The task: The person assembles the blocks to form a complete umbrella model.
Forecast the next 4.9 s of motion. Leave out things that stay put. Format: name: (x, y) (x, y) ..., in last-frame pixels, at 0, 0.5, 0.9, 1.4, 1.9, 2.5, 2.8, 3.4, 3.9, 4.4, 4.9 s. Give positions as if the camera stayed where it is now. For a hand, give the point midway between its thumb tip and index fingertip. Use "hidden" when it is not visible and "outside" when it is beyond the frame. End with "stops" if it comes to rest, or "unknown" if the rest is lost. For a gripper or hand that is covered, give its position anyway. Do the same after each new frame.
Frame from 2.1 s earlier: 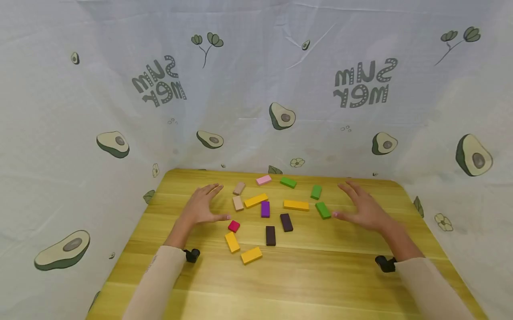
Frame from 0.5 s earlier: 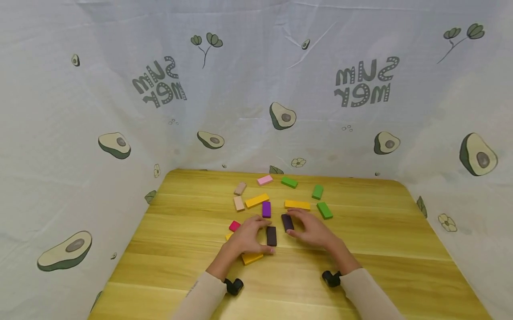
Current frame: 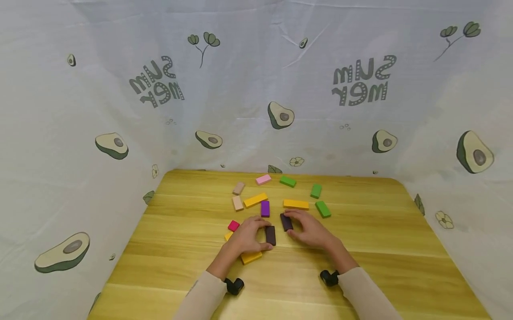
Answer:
dark brown block: (270, 236) (272, 242) (274, 251) stops
dark brown block: (286, 222) (286, 222) (286, 223) (286, 223) (286, 223) (285, 224) (283, 226) (276, 231) stops
left hand: (281, 237) (284, 245) (285, 254) (287, 256) (286, 255) (285, 254) stops
right hand: (295, 224) (295, 224) (294, 224) (293, 224) (293, 224) (293, 225) (291, 227) (284, 233) (284, 234) (283, 235) (283, 239)

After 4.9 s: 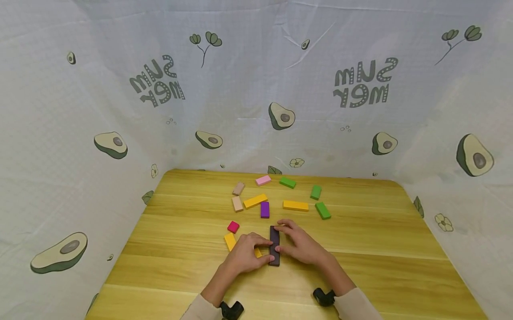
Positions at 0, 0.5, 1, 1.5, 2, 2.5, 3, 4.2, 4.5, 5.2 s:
purple block: (265, 210) (265, 210) (265, 210) (265, 210) (265, 211) (265, 210) (265, 213) (273, 217) stops
left hand: (284, 253) (283, 253) (284, 251) (272, 222) (277, 212) (276, 212) (275, 213) (283, 218) stops

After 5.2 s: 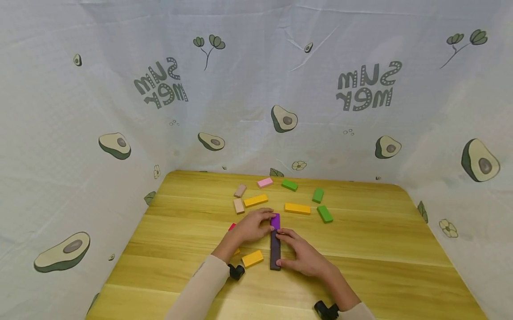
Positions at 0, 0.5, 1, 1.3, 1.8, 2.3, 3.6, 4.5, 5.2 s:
long yellow block: (297, 209) (297, 209) (297, 209) (297, 209) (297, 209) (297, 209) (292, 211) (288, 214) (289, 216)
left hand: (285, 223) (286, 239) (286, 243) stops
right hand: (285, 249) (285, 249) (285, 251) (285, 253) (286, 251) (298, 228) (297, 211) (293, 216) (294, 216)

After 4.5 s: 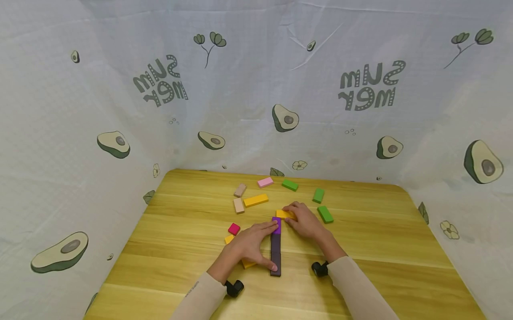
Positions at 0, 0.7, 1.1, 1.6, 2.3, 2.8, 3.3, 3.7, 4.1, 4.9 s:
right hand: (293, 216) (294, 216) (294, 217) (295, 220) (287, 236) stops

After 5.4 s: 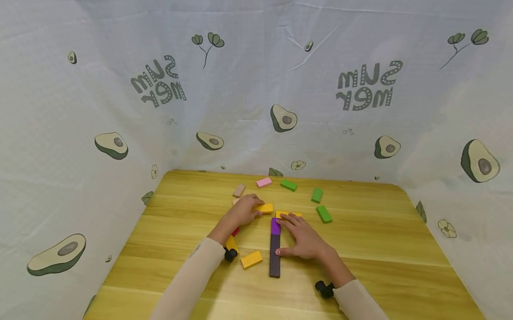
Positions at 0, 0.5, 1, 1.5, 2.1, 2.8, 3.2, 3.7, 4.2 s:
left hand: (273, 209) (277, 215) (277, 215) (278, 215) (287, 231) unknown

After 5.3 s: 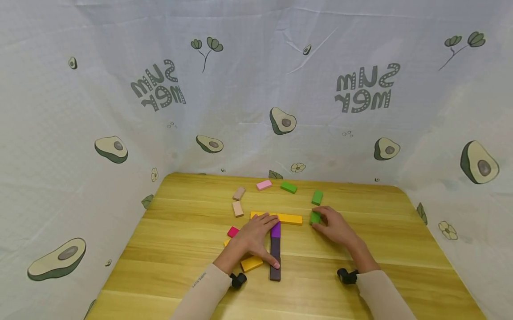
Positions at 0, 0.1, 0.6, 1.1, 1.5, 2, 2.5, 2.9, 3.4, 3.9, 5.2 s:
green block: (317, 197) (317, 197) (317, 197) (317, 197) (317, 197) (317, 197) (317, 197) (317, 197) (317, 197) (319, 199) (302, 199)
right hand: (323, 218) (321, 217) (316, 216) (316, 217) (315, 217) (315, 216) (323, 201) (325, 197) (326, 201) (327, 201) (311, 200)

